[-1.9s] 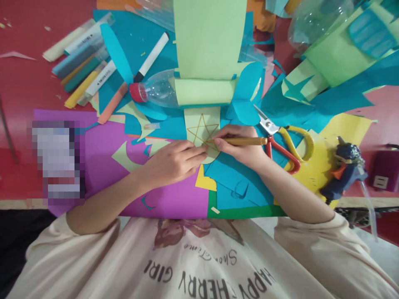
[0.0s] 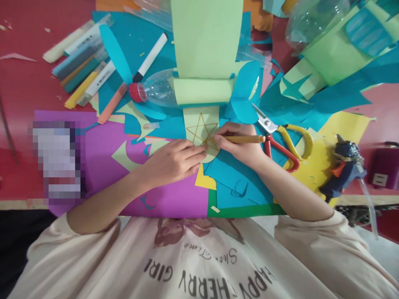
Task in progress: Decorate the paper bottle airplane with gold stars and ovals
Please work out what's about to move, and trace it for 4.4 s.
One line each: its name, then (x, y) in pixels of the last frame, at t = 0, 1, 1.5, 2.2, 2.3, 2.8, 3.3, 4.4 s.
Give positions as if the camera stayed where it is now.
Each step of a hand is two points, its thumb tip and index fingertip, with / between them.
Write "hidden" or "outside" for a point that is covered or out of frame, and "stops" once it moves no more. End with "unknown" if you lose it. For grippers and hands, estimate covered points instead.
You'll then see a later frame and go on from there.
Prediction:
right hand: (214, 136)/(214, 144) (215, 138)/(219, 147) (217, 134)/(217, 143) (217, 138)/(221, 145) (217, 135)/(220, 142) (217, 135)/(218, 142) (217, 138)/(223, 146) (216, 136)/(224, 145)

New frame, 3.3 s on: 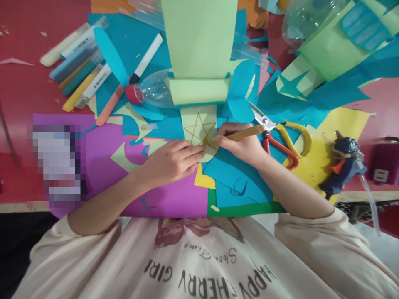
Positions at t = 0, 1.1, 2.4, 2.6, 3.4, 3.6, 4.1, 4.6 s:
right hand: (215, 137)/(221, 145) (214, 136)/(223, 145) (209, 129)/(217, 139) (210, 130)/(218, 141) (213, 130)/(221, 142) (214, 131)/(222, 143) stops

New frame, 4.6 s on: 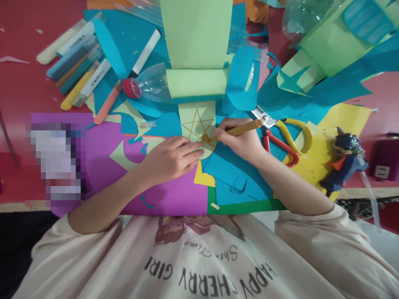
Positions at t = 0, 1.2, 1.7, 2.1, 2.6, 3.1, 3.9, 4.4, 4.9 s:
gold marker pen: (238, 130) (238, 129) (237, 129) (237, 130) (252, 125) (227, 139) (224, 141) (225, 140) (223, 143)
left hand: (197, 158)/(202, 153) (197, 158)/(202, 153) (197, 157)/(202, 153) (196, 157)/(202, 153) (202, 168)/(204, 165) (203, 169)/(205, 167) (191, 144)/(192, 131) stops
right hand: (214, 131)/(225, 141) (216, 134)/(225, 142) (215, 134)/(227, 142) (217, 135)/(227, 142) (224, 117)/(226, 136) (209, 136)/(208, 130) (204, 139)/(210, 140) stops

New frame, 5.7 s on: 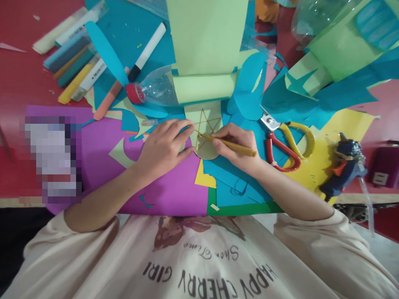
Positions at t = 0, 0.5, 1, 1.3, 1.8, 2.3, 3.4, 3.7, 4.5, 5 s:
gold marker pen: (229, 145) (226, 147) (226, 149) (228, 148) (225, 150) (228, 145) (225, 152) (226, 153) (225, 155) (228, 148)
right hand: (209, 142)/(212, 144) (209, 145)/(211, 146) (208, 147)/(210, 148) (209, 146)/(212, 146) (207, 148)/(210, 150) (211, 142)/(215, 144) (208, 150)/(210, 151) (208, 151)/(210, 152) (207, 154)/(212, 158) (208, 145)/(212, 148)

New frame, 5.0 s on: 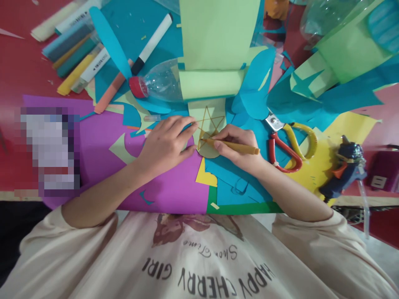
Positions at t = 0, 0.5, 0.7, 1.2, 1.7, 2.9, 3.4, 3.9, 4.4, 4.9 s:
gold marker pen: (231, 146) (229, 151) (229, 151) (231, 145) (230, 147) (231, 147) (236, 144) (233, 146) (239, 142) (235, 144)
right hand: (211, 143)/(215, 146) (209, 148)/(215, 152) (208, 149)/(217, 154) (210, 143)/(214, 142) (210, 145)/(214, 148) (209, 143)/(216, 148) (215, 139)/(219, 146) (212, 142)/(217, 147) (216, 136)/(221, 143) (214, 139)/(218, 145)

